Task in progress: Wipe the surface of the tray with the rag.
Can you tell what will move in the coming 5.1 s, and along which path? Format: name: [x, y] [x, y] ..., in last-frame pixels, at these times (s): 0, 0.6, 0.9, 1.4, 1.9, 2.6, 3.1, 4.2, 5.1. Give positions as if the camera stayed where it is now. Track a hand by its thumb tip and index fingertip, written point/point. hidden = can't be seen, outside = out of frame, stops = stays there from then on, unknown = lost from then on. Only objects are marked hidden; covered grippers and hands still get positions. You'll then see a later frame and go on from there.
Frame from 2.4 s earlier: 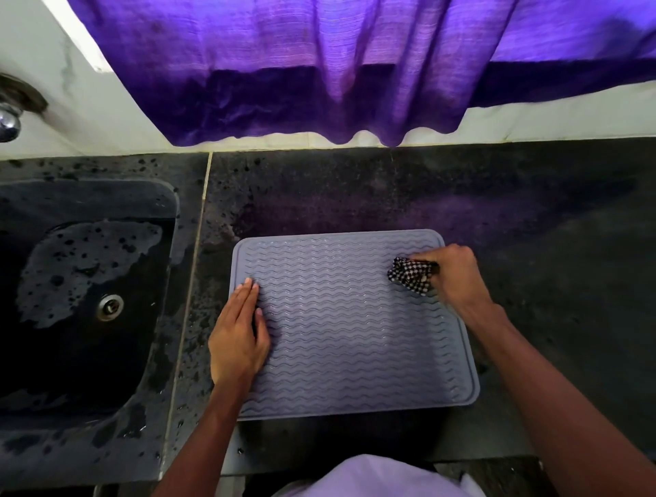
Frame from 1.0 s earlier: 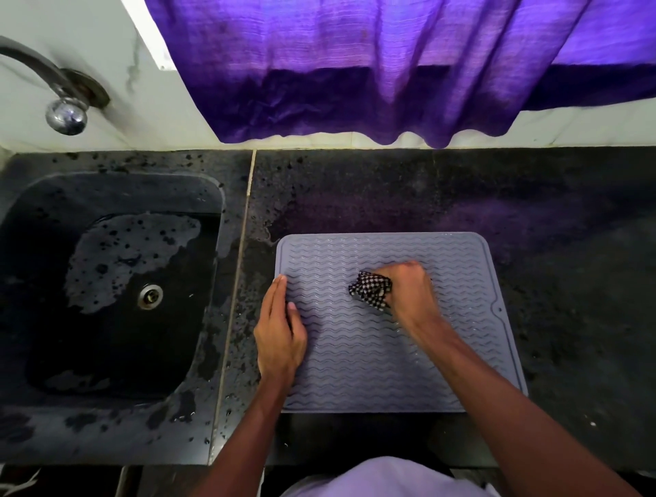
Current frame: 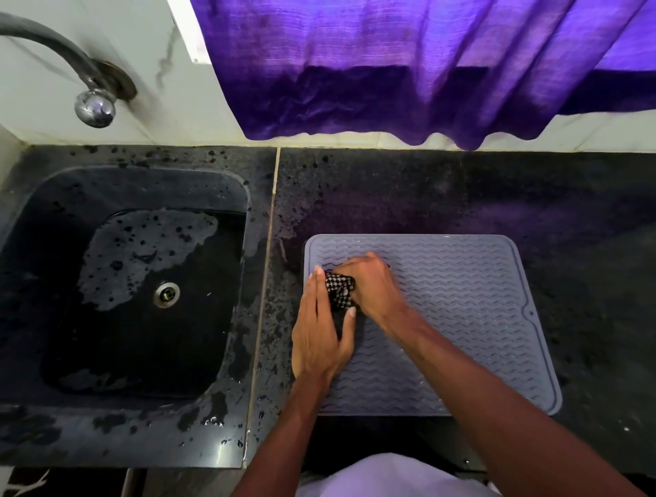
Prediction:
black and white checkered rag: [339, 290] [339, 324] [339, 338] [387, 336] [531, 332] [385, 308] [536, 300] [490, 283] [376, 265]
left hand: [349, 304]/[318, 271] [316, 301]/[307, 273] [312, 300]/[309, 277] [326, 298]/[316, 275] [331, 298]/[319, 280] [330, 298]/[318, 279] [330, 297]/[319, 282] [330, 294]/[319, 281] [348, 304]/[329, 282]
right hand: [349, 286]/[336, 288] [349, 324]/[333, 309] [350, 334]/[341, 324] [397, 336]/[386, 314] [526, 333]/[523, 327] [396, 310]/[387, 287] [525, 297]/[538, 301] [495, 289]/[485, 274] [394, 267]/[373, 246]

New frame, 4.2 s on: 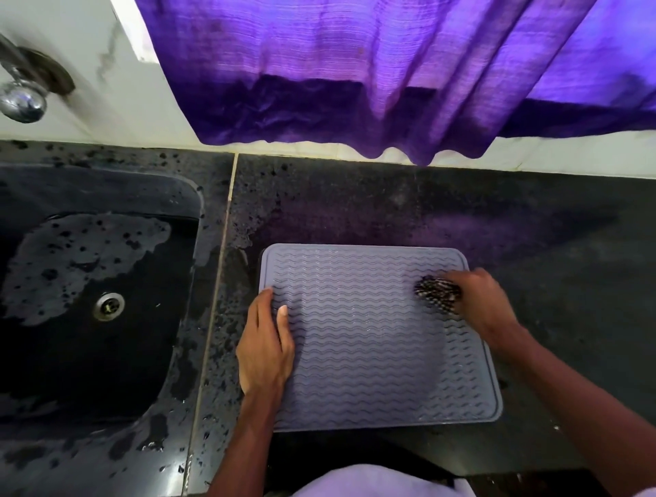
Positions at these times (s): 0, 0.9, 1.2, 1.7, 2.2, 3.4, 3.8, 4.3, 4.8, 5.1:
black and white checkered rag: [439, 293] [331, 276] [411, 276] [417, 261] [309, 260] [510, 251] [480, 267] [545, 345] [480, 292] [502, 354]
left hand: [282, 306]/[273, 292] [302, 315]/[284, 293] stops
right hand: [443, 299]/[435, 285] [349, 277]/[329, 256] [423, 286]/[409, 265] [425, 269]/[424, 260] [331, 254]/[312, 241] [512, 251]/[506, 230] [483, 253]/[464, 243] [530, 335]/[498, 328] [483, 273]/[465, 261] [498, 333]/[472, 320]

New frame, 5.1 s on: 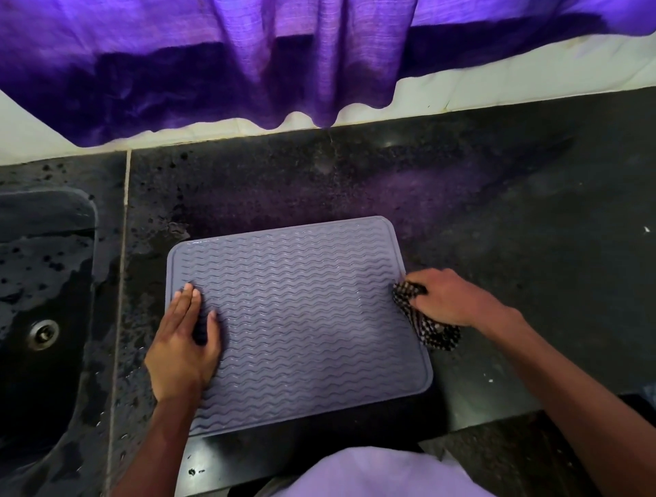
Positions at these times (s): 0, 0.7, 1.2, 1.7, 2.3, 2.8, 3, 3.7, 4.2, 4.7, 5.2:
black and white checkered rag: [424, 318] [438, 313] [447, 394] [434, 353] [420, 424] [196, 437] [230, 428] [385, 364] [230, 414] [424, 361] [246, 368]
left hand: [210, 313]/[194, 294] [208, 312]/[191, 293] [208, 312]/[192, 292] [207, 313]/[190, 294] [207, 313]/[190, 293] [166, 357]/[163, 334] [169, 356]/[162, 333] [167, 358]/[164, 338] [174, 359]/[175, 339] [180, 359]/[179, 338] [198, 338]/[191, 319]
right hand: [417, 298]/[396, 286] [427, 297]/[411, 283] [437, 376]/[416, 360] [426, 336]/[411, 321] [400, 405]/[383, 390] [218, 420]/[200, 412] [253, 420]/[232, 407] [387, 382]/[378, 351] [256, 422]/[235, 394] [435, 382]/[424, 350] [253, 375]/[248, 336]

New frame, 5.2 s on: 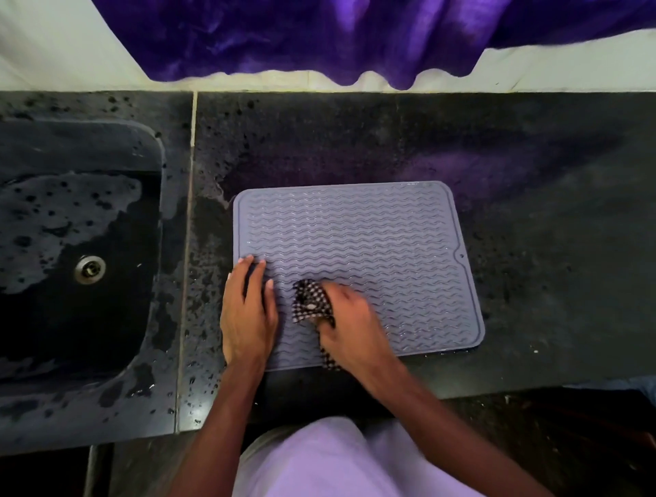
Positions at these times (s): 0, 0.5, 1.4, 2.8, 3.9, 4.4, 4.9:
black and white checkered rag: [315, 313] [457, 301] [402, 276] [421, 243] [302, 248] [410, 216] [400, 196]
left hand: [264, 282]/[257, 263] [265, 283]/[257, 264] [269, 281]/[257, 263] [269, 265]/[258, 246] [277, 264]/[242, 234] [279, 264]/[254, 242] [284, 265]/[254, 243]
right hand: [322, 319]/[318, 284] [461, 308]/[461, 296] [407, 282]/[403, 258] [437, 255]/[424, 228] [314, 252]/[299, 219] [420, 226]/[411, 204] [409, 203]/[405, 185]

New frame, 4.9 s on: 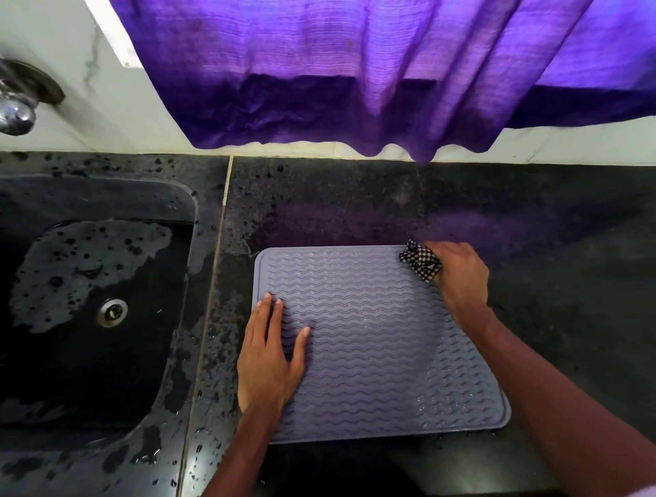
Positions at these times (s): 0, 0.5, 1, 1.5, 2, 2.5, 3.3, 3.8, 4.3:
black and white checkered rag: [420, 261] [398, 261] [365, 258] [328, 262] [274, 265] [266, 287] [322, 287] [374, 285] [410, 278]
left hand: [302, 328]/[275, 302] [304, 328]/[275, 302] [306, 329]/[275, 302] [305, 333]/[276, 301] [283, 328]/[262, 296] [266, 348]/[247, 305] [287, 329]/[262, 299] [285, 329]/[278, 306] [282, 330]/[273, 305]
right hand: [430, 269]/[426, 252] [414, 268]/[401, 251] [385, 261]/[369, 246] [352, 258]/[335, 247] [297, 261]/[284, 250] [283, 281]/[268, 271] [335, 286]/[318, 266] [370, 283]/[371, 270] [409, 276]/[405, 264]

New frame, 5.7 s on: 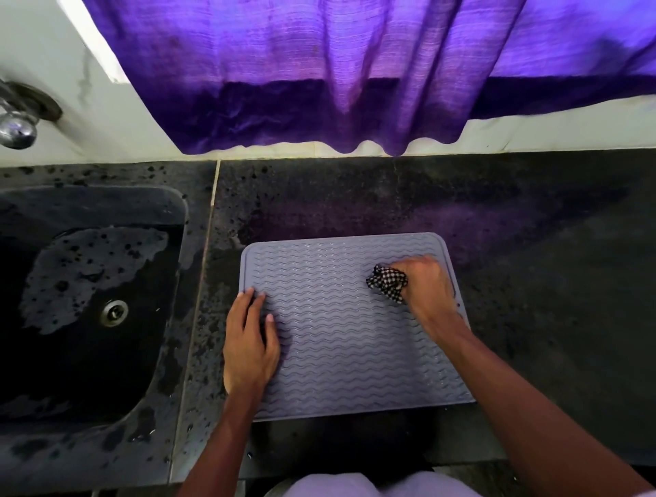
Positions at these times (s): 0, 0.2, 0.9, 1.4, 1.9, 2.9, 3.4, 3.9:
black and white checkered rag: [387, 282] [374, 279] [307, 291] [260, 295] [258, 317] [394, 300] [437, 295] [422, 317]
left hand: [267, 318]/[258, 298] [267, 317]/[254, 293] [248, 315]/[240, 285] [242, 314]/[225, 285] [246, 327]/[237, 290] [260, 316]/[260, 298] stops
right hand: [390, 281]/[385, 272] [376, 281]/[368, 270] [322, 289]/[310, 268] [271, 289]/[264, 277] [264, 308]/[261, 300] [397, 307]/[393, 288] [434, 300]/[431, 285] [420, 321]/[415, 304]

